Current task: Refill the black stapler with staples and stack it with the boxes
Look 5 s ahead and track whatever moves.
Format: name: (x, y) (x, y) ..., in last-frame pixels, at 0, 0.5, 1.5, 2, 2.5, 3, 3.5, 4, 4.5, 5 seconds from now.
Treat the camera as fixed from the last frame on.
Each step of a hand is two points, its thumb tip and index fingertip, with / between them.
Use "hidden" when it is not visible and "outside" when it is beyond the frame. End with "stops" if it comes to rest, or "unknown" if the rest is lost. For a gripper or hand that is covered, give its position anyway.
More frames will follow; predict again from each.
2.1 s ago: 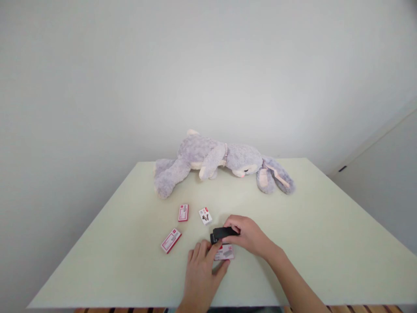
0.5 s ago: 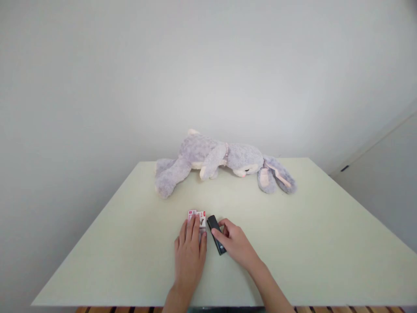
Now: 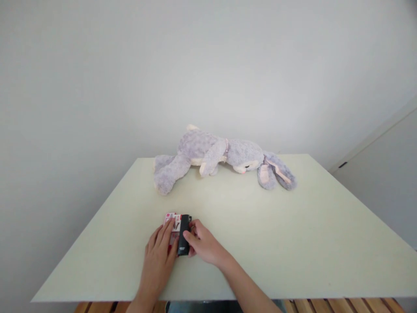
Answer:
black stapler: (184, 235) (170, 230) (169, 233) (169, 233) (169, 233) (169, 233) (169, 233) (169, 233) (169, 233) (201, 222)
red and white staple box with grey picture: (174, 240) (169, 241) (157, 242) stops
red-bordered staple box with white label: (169, 218) (152, 221) stops
small white box with staple remover picture: (177, 223) (160, 218) stops
left hand: (176, 238)/(175, 220) (175, 236)/(175, 220) (217, 237)/(217, 218) (217, 238)/(218, 218) (216, 237)/(217, 218) (216, 237)/(217, 218) (217, 237)/(217, 218) (217, 238)/(217, 218) (217, 279)/(221, 266) (201, 256)/(203, 253)
right hand: (184, 231)/(187, 229) (221, 224)/(221, 213) unknown

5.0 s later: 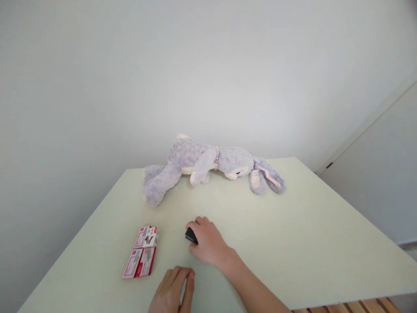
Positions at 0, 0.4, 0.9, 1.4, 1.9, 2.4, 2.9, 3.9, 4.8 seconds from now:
black stapler: (192, 236) (210, 232) (221, 227) stops
red and white staple box with grey picture: (146, 262) (146, 262) (146, 262) (184, 265) (224, 253) (221, 255) (223, 254) (227, 253) (229, 254)
left hand: (193, 274)/(196, 269) (208, 263)/(212, 243) (200, 257)/(201, 236) (187, 279)/(193, 263) (214, 263)/(216, 246) (211, 263)/(212, 241) (212, 264)/(212, 242) (212, 265)/(212, 243) (215, 256)/(218, 252)
right hand: (195, 245)/(187, 232) (204, 235)/(199, 231) (250, 214)/(241, 208) (239, 252)/(235, 248) (231, 248)/(239, 258) (227, 253)/(225, 256) (230, 246)/(226, 249) (233, 246)/(232, 251) (236, 262)/(230, 253)

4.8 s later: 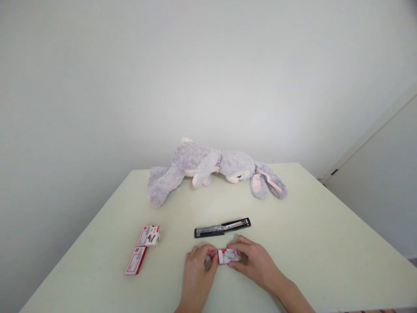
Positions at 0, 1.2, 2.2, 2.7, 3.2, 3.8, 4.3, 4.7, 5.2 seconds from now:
black stapler: (222, 229) (222, 229) (234, 236) stops
left hand: (214, 257)/(217, 253) (215, 256)/(218, 254) (214, 248)/(214, 238) (214, 249)/(215, 240) (218, 240)/(217, 244) (221, 246)/(219, 244) (216, 247)/(219, 244) (215, 249)/(216, 242) (214, 252)/(215, 242)
right hand: (234, 264)/(229, 255) (231, 263)/(227, 259) (227, 244)/(222, 242) (223, 240)/(219, 240) (230, 236)/(231, 247) (226, 238)/(227, 247) (224, 246)/(217, 244) (224, 245)/(218, 243) (237, 247)/(240, 258)

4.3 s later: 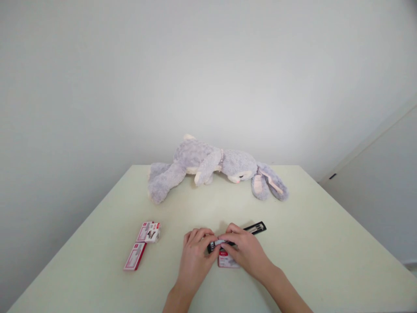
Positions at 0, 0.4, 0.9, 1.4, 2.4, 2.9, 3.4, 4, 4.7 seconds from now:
black stapler: (233, 238) (233, 238) (236, 238) (223, 240) (226, 245) stops
red and white staple box with grey picture: (227, 260) (227, 260) (227, 260) (227, 260) (217, 251) (217, 252) hidden hidden hidden
red-bordered staple box with white label: (136, 256) (136, 256) (136, 256) (136, 256) (136, 256) (143, 264) (213, 249) (217, 256) (217, 256)
red-bordered staple box with white label: (143, 231) (143, 231) (143, 231) (143, 231) (143, 231) (143, 231) (143, 231) (143, 231) (192, 264)
left hand: (217, 246)/(220, 242) (215, 248)/(216, 241) (215, 251)/(216, 241) (214, 251)/(216, 241) (216, 268)/(218, 231) (149, 266)/(143, 248) (210, 263)/(216, 241) (170, 234)/(176, 220) (184, 279)/(195, 249)
right hand: (225, 245)/(218, 243) (225, 244)/(219, 242) (238, 246)/(240, 257) (232, 244)/(230, 238) (228, 244)/(224, 233) (229, 245)/(225, 234) stops

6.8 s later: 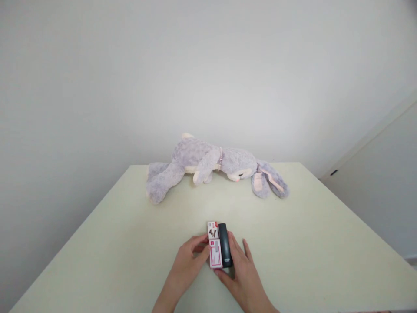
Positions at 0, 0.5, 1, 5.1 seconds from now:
black stapler: (225, 245) (248, 239) (284, 232) (284, 233)
red and white staple box with grey picture: hidden (235, 255) (271, 245) (271, 246)
red-bordered staple box with white label: hidden (238, 251) (274, 243) (274, 242)
red-bordered staple box with white label: (215, 253) (241, 247) (278, 238) (278, 238)
small white box with staple remover picture: (213, 230) (235, 226) (269, 219) (267, 219)
left hand: (211, 246)/(214, 234) (238, 254)/(239, 232) (263, 238)/(261, 225) unknown
right hand: (222, 268)/(225, 234) (246, 259)/(249, 229) (288, 253)/(293, 223) unknown

